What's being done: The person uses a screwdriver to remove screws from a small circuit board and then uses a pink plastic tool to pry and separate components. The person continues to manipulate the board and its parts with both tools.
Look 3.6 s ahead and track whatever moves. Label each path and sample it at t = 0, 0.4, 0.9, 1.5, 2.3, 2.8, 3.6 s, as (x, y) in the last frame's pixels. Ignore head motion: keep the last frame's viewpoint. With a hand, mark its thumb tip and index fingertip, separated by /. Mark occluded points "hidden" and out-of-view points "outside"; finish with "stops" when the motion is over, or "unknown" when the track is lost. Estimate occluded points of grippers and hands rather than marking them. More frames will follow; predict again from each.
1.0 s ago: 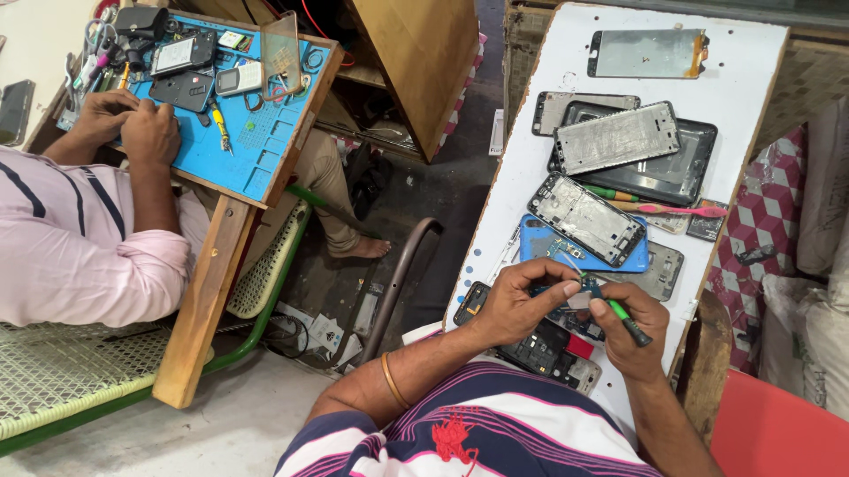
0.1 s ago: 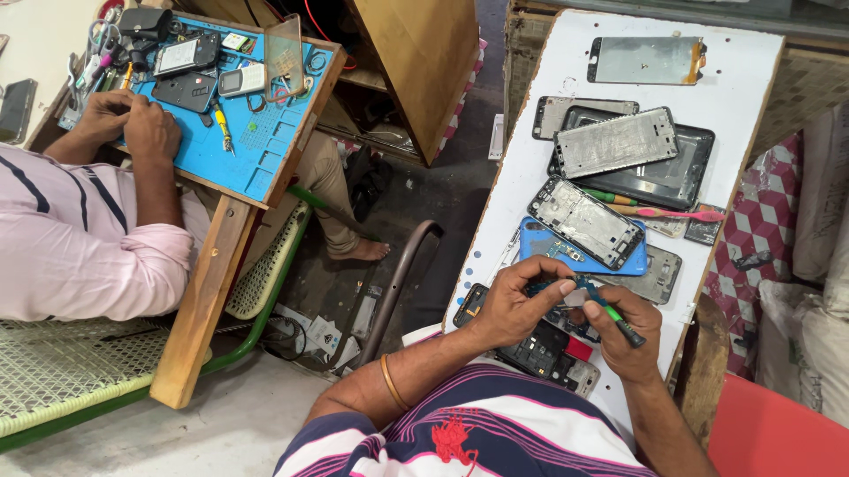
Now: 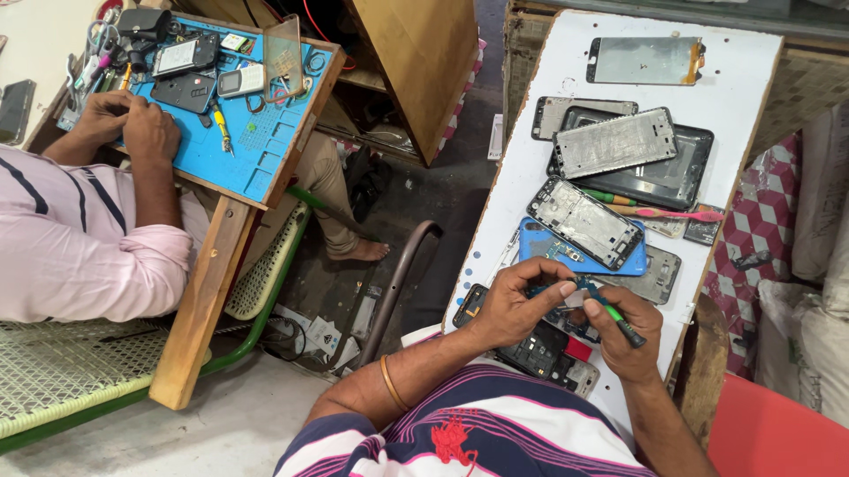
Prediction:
green and black screwdriver: (614, 315) (620, 317) (623, 316) (623, 313) (636, 316) (630, 323) (622, 312)
left hand: (568, 291)/(570, 280) (568, 291)/(570, 282) (572, 293)/(575, 284) (577, 288)/(582, 284) (609, 410)/(632, 368) (619, 379)/(592, 347) (638, 395)/(617, 338)
right hand: (592, 306)/(587, 298) (596, 306)/(590, 299) (600, 304)/(592, 300) (599, 299)/(596, 297) (614, 295)/(609, 301) (603, 305)/(597, 307) (595, 297)/(588, 299)

